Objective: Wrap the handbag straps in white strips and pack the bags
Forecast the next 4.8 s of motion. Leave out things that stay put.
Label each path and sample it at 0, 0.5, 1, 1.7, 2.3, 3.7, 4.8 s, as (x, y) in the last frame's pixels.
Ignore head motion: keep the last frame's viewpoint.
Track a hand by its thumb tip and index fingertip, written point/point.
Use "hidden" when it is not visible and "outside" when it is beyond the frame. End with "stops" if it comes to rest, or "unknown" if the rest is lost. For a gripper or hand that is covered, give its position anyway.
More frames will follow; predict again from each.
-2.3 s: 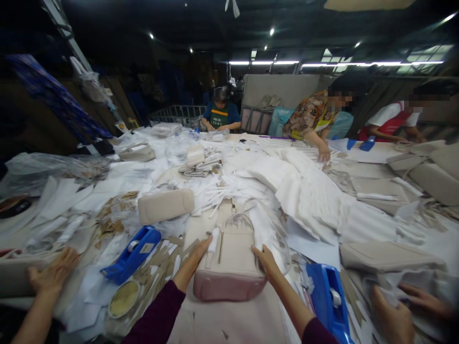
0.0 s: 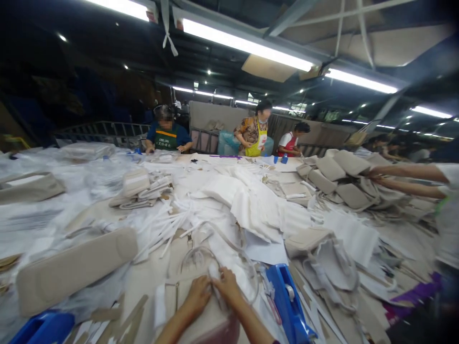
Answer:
beige handbag: (197, 313) (198, 307) (198, 307) (198, 307) (197, 342) (199, 333) (199, 333)
white foam sheet: hidden hidden (243, 205) (213, 240) (193, 300) (198, 298) (197, 296)
beige shoulder strap: (214, 275) (239, 274) (239, 283) (250, 315) hidden hidden (196, 235)
left hand: (208, 296)/(212, 282) (235, 289)/(234, 275) (237, 309)/(237, 279) outside/(260, 331) (166, 314)/(154, 303) (205, 298)/(208, 284) (207, 292)/(203, 275)
right hand: (215, 282)/(219, 271) (268, 232)/(263, 233) (254, 211)/(252, 208) (230, 255)/(218, 248) (218, 312)/(201, 313) (225, 260)/(218, 260) (191, 239)/(190, 229)

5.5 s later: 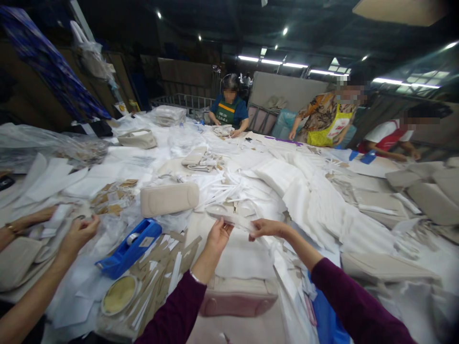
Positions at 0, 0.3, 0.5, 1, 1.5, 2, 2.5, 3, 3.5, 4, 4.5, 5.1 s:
white foam sheet: (240, 256) (240, 256) (240, 256) (248, 255) (249, 261) (253, 255) stops
beige shoulder strap: (237, 221) (231, 224) (213, 225) (268, 205) (331, 244) (282, 301) (265, 294) (273, 287) (272, 279) (265, 278) (264, 270) (262, 272)
left hand: (224, 217)/(224, 217) (230, 225)/(237, 226) (217, 236)/(215, 229) (252, 261)/(252, 246) (259, 257)/(258, 247) (292, 299)/(290, 300) (274, 286)/(270, 284) (278, 282)/(273, 272) (284, 288)/(284, 276) (269, 277)/(271, 268) (273, 282)/(266, 264) (267, 259)/(267, 250)
right hand: (250, 234)/(247, 234) (234, 227)/(232, 229) (261, 221)/(259, 216) (277, 217)/(277, 219) (327, 242)/(320, 239) (297, 272)/(284, 259) outside/(263, 314) (321, 327)/(310, 313) (282, 273)/(279, 285) (275, 281)/(263, 282) (269, 279)/(267, 285) (267, 288)/(264, 283)

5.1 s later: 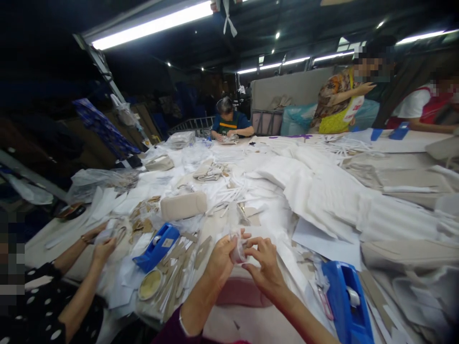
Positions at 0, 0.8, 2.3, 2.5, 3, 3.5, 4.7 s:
beige shoulder strap: (239, 248) (242, 245) (246, 236) (251, 235) (250, 233) (252, 231) (248, 231)
right hand: (246, 262)/(242, 257) (245, 254)/(246, 262) (251, 247)/(247, 245) (250, 246)/(248, 242) (250, 242)/(249, 239) (263, 236)/(258, 229) (266, 237)/(267, 239)

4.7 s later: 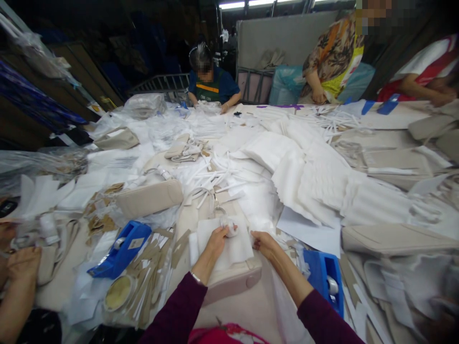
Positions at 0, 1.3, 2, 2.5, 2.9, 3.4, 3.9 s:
beige shoulder strap: (231, 229) (236, 252) (236, 252) (234, 242) stops
left hand: (232, 226)/(234, 226) (230, 231)/(229, 234) (228, 239)/(228, 243) (225, 238)/(226, 238) (226, 239)/(228, 240) (224, 238)/(223, 239) (226, 237)/(234, 239)
right hand: (251, 234)/(251, 236) (249, 265)/(243, 267) (243, 261)/(247, 261) (240, 252)/(242, 253) (237, 249)/(239, 247) unknown

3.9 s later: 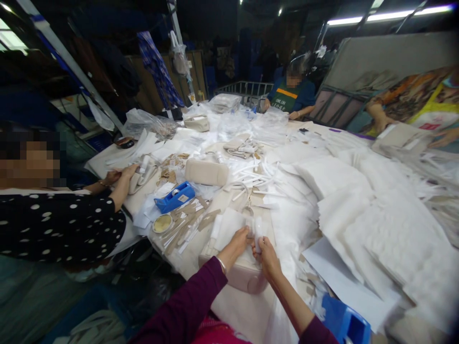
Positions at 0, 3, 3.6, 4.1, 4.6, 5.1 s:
beige shoulder strap: (255, 234) (250, 237) (252, 238) (253, 240) (252, 239) (252, 243)
brown paper strip: hidden (229, 206) (271, 232) (259, 238) (259, 236) (249, 235)
left hand: (252, 226)/(257, 233) (256, 239)/(253, 238) (256, 235)/(252, 236) (257, 235)/(254, 238) (255, 236)/(251, 238) (254, 240)/(252, 238)
right hand: (259, 237)/(257, 243) (242, 209)/(238, 209) (281, 236)/(284, 238) (259, 237)/(265, 240) (270, 240)/(265, 237) (253, 232)/(250, 234)

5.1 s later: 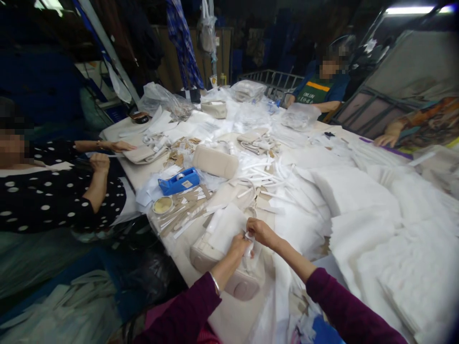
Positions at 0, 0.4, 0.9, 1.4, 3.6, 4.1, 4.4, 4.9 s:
right hand: (252, 234)/(249, 235) (251, 232)/(247, 232) (244, 232)/(243, 233) (256, 237)/(244, 238) outside (273, 276)/(270, 282) (255, 236)/(255, 238) (253, 236)/(253, 238)

